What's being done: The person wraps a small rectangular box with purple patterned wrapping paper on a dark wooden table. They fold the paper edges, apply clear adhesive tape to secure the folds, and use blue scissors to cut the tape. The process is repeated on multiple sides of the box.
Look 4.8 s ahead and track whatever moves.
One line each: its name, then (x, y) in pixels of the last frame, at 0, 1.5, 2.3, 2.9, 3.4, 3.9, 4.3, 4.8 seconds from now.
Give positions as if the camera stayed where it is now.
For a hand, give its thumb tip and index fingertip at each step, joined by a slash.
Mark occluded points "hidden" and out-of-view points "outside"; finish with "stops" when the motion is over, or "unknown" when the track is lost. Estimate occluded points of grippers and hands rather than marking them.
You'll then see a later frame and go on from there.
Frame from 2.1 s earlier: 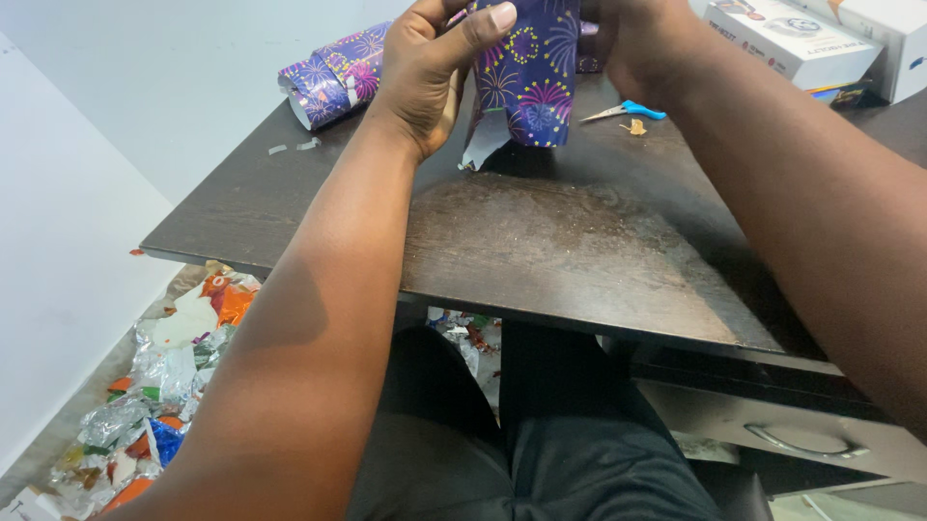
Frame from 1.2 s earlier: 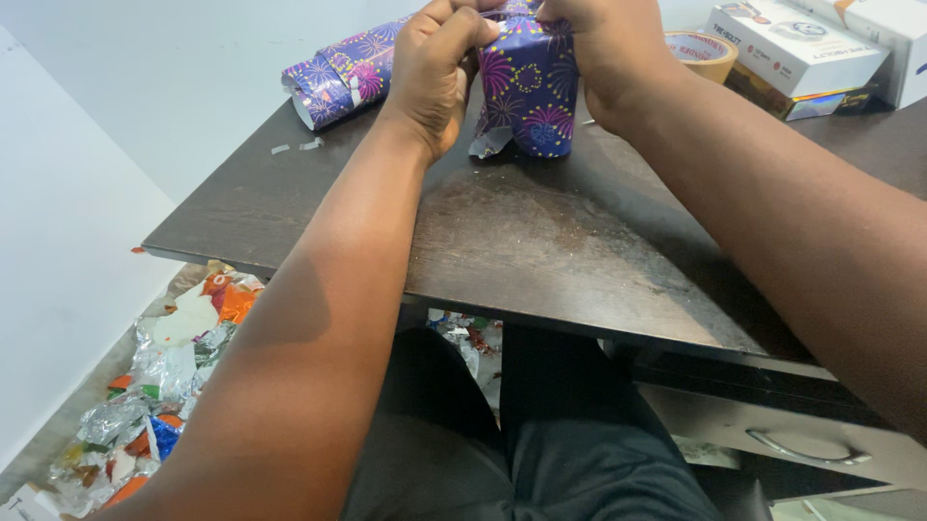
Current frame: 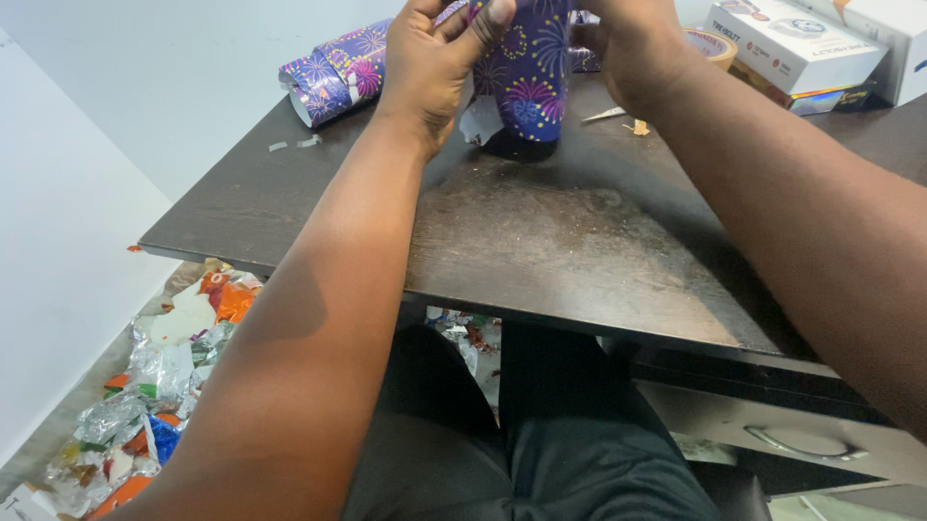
box wrapped in purple fireworks paper: (523, 67) (516, 29) (517, 42) (518, 54) (525, 66) (522, 62) (514, 54) (517, 40)
left hand: (504, 11)/outside outside/(441, 12) outside (493, 8)/(484, 17) (508, 12)/outside (505, 13)/outside (488, 5)/outside (468, 2)/outside
right hand: outside (558, 11)/(533, 11) (541, 54)/(530, 3) (538, 39)/(526, 40) (531, 45)/(524, 16) (531, 60)/(532, 16) (522, 58)/(533, 7) (516, 68)/(531, 1)

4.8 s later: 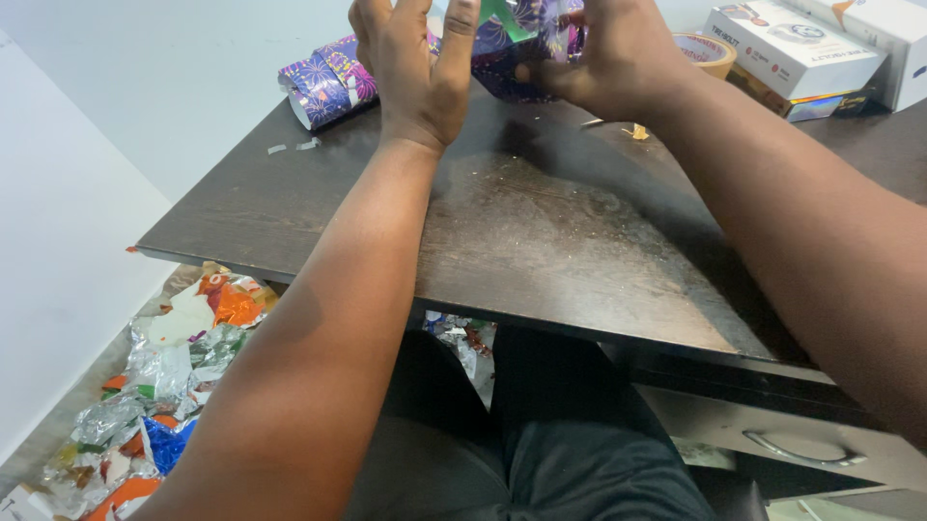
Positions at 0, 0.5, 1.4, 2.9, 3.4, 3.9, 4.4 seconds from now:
box wrapped in purple fireworks paper: (521, 43) (518, 47) (522, 48) (517, 61) (509, 68) stops
right hand: (520, 71)/(536, 4) (531, 81)/outside (534, 74)/(533, 20) (526, 88)/(527, 29) (521, 100)/(521, 38) stops

